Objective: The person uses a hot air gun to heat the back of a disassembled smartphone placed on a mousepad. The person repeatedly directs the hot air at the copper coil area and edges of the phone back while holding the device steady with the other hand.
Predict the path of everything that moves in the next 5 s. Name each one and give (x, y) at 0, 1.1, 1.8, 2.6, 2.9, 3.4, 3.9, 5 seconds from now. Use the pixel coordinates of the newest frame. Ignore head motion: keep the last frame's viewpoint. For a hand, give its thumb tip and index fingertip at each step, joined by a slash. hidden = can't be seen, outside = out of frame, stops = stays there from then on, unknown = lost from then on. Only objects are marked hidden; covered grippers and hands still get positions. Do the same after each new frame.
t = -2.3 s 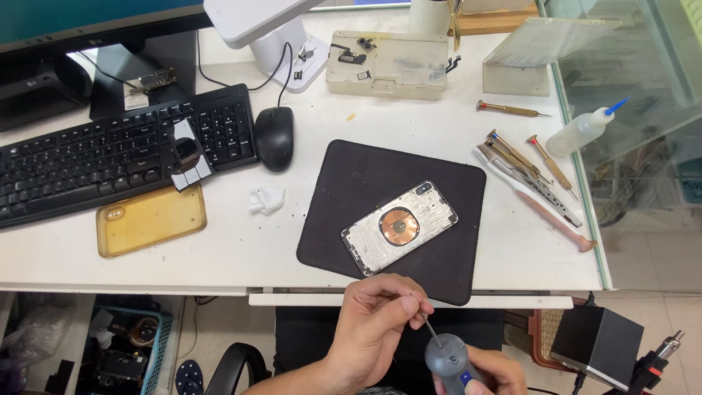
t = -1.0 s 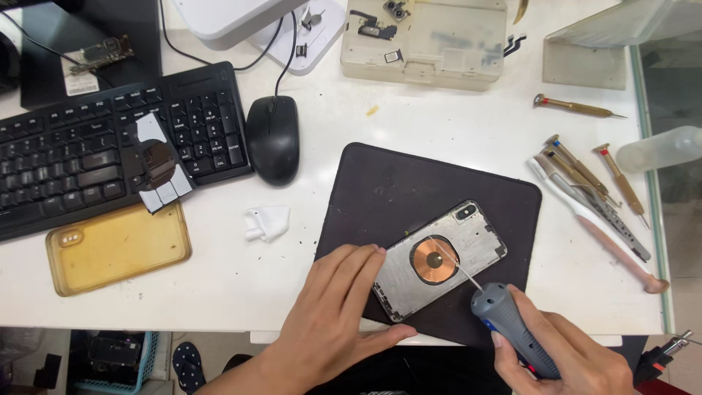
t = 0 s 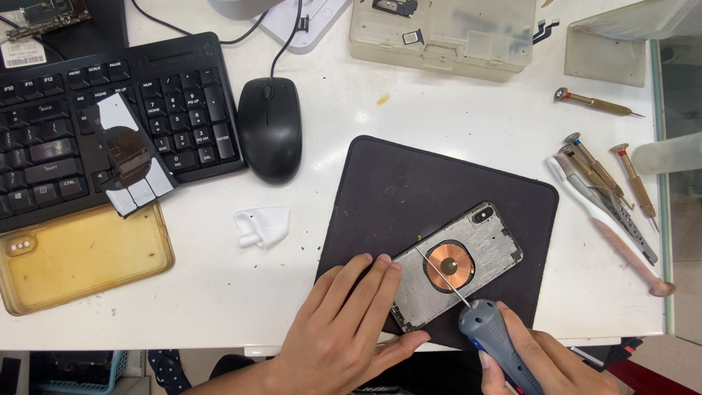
grey electric rotary tool with thin metal rod: (496, 342) (492, 343) (487, 346) (484, 347) (476, 352) (476, 352) (476, 352) (495, 347)
right hand: (494, 357)/(505, 306) (487, 357)/(503, 310) (485, 362)/(500, 311) (481, 364)/(496, 313) (475, 366)/(487, 317) (474, 367)/(484, 317) (474, 366)/(485, 317) (492, 359)/(507, 312)

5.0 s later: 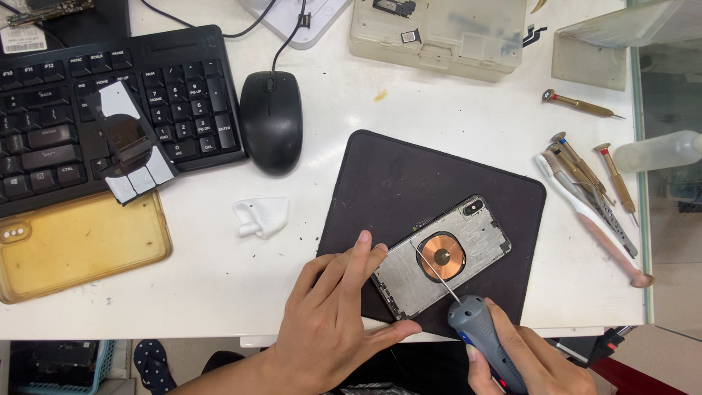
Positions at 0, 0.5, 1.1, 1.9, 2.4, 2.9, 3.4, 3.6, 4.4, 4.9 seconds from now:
grey electric rotary tool with thin metal rod: (483, 337) (490, 334) (486, 334) (465, 347) (478, 344) (479, 346) (481, 351) (481, 355) (467, 386) (402, 386)
left hand: (418, 336)/(362, 242) (419, 336)/(361, 241) (418, 335)/(361, 242) (419, 335)/(365, 244) (419, 334)/(364, 244) (418, 335)/(365, 245) (419, 335)/(363, 244) (417, 332)/(375, 247) (413, 390)/(408, 359) (359, 368)/(366, 373)
right hand: (479, 349)/(493, 303) (481, 345)/(500, 298) (480, 347)/(496, 301) (463, 361)/(473, 311) (475, 355)/(487, 307) (475, 356)/(488, 308) (475, 363)/(487, 313) (471, 365)/(484, 316) (463, 383)/(460, 342) (421, 383)/(413, 351)

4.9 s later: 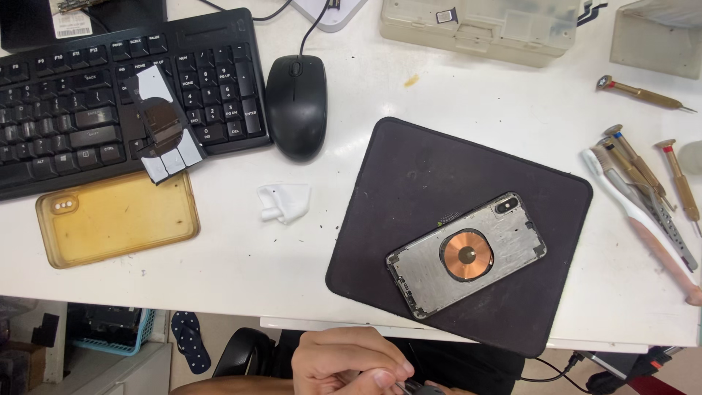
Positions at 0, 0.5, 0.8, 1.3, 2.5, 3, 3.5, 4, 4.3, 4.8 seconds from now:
grey electric rotary tool with thin metal rod: (428, 391) (437, 383) (440, 385) (440, 366) (431, 362) (534, 360) (572, 356) (568, 365) (557, 369) (554, 375)
smartphone with exposed copper coil: (466, 256) (466, 256) (466, 256) (466, 256) (466, 256) (466, 256) (482, 257) stops
left hand: (383, 362)/(390, 368) (401, 354)/(412, 350) (410, 349)/(421, 356) (257, 294)/(273, 295) (324, 314)/(346, 320) (327, 267)/(274, 220) (467, 312)/(450, 239) stops
right hand: (449, 392)/(443, 358) (439, 383)/(431, 353) (438, 381)/(432, 342) (438, 380)/(437, 333) (440, 373)/(430, 352) (527, 377)/(529, 334) (565, 369)/(583, 324) (567, 384)/(583, 335) (556, 390)/(572, 342) outside/(566, 342)

